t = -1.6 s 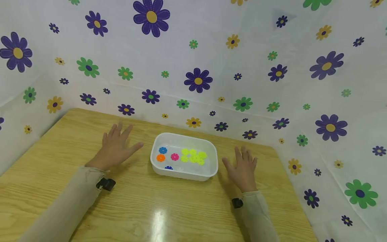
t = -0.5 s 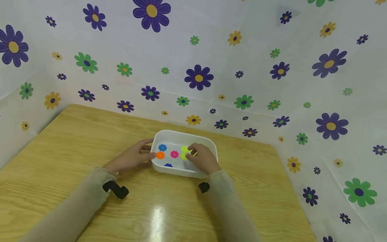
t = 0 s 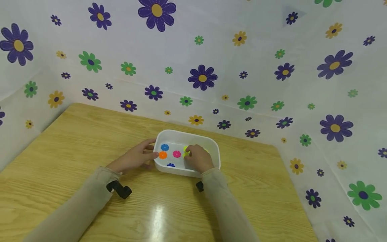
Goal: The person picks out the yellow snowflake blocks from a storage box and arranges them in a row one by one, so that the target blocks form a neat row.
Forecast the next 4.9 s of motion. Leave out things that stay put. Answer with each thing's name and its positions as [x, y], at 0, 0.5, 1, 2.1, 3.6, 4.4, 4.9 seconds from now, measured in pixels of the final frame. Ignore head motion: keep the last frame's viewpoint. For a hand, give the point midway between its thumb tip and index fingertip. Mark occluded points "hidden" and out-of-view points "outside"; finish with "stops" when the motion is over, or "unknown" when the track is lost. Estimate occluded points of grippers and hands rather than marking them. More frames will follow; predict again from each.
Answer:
yellow snowflake block: [186, 155] [186, 155] [186, 154] [187, 148] [229, 163] stops
right hand: [187, 153] [188, 155] [190, 154] [191, 145] [231, 160] [234, 158] [223, 149]

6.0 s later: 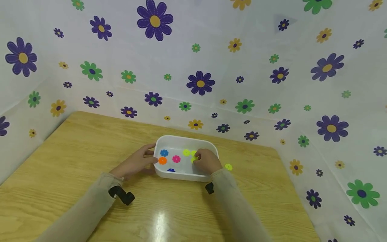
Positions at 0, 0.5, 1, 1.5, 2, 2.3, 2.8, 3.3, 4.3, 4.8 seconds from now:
yellow snowflake block: [195, 158] [195, 158] [192, 161] [188, 154] [207, 151] [224, 154] [239, 165] [235, 166] [232, 167] [232, 168]
right hand: [195, 159] [195, 159] [193, 160] [192, 155] [210, 149] [226, 150] [240, 162] [237, 164] stops

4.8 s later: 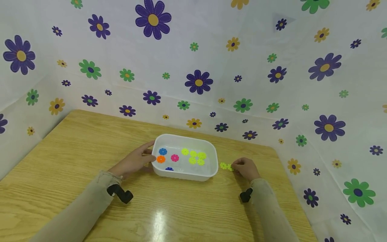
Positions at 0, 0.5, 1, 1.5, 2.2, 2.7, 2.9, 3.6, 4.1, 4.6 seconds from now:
yellow snowflake block: [192, 161] [192, 161] [192, 161] [192, 161] [192, 161] [190, 161] [190, 160] [190, 160] [187, 159] [202, 147]
right hand: [233, 164] [233, 165] [232, 158] [208, 149] [192, 157] [191, 161] [190, 160] [191, 160] [191, 155] [206, 145]

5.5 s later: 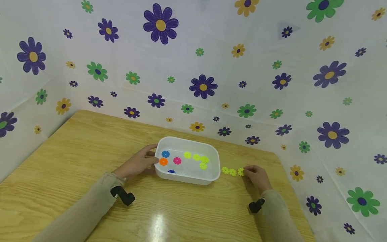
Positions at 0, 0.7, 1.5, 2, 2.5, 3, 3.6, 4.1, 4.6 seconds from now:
yellow snowflake block: [203, 166] [203, 166] [203, 166] [203, 166] [203, 166] [203, 166] [197, 166] [192, 166] [191, 168]
right hand: [243, 168] [241, 171] [242, 171] [242, 171] [230, 161] [206, 154] [197, 162] [192, 167] [192, 167]

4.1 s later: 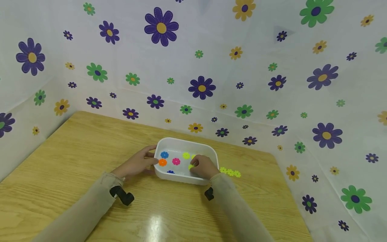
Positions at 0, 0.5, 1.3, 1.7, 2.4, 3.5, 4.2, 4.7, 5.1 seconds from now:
yellow snowflake block: [192, 166] [190, 168] [193, 163] [223, 156] [244, 172] [243, 174] stops
right hand: [192, 167] [191, 167] [195, 159] [224, 154] [245, 169] [244, 172] [244, 172] [242, 160] [208, 151]

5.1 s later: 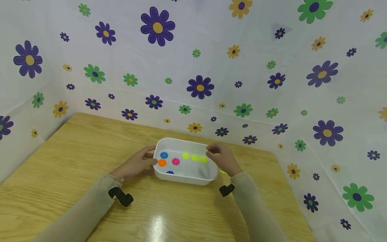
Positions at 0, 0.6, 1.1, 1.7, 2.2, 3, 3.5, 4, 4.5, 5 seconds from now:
yellow snowflake block: [186, 156] [186, 156] [184, 163] [184, 165] [184, 167] [198, 159] [236, 163] [253, 174] [251, 176] [250, 176]
right hand: [208, 150] [186, 156] [184, 162] [184, 164] [184, 165] [201, 156] [237, 160] [253, 172] stops

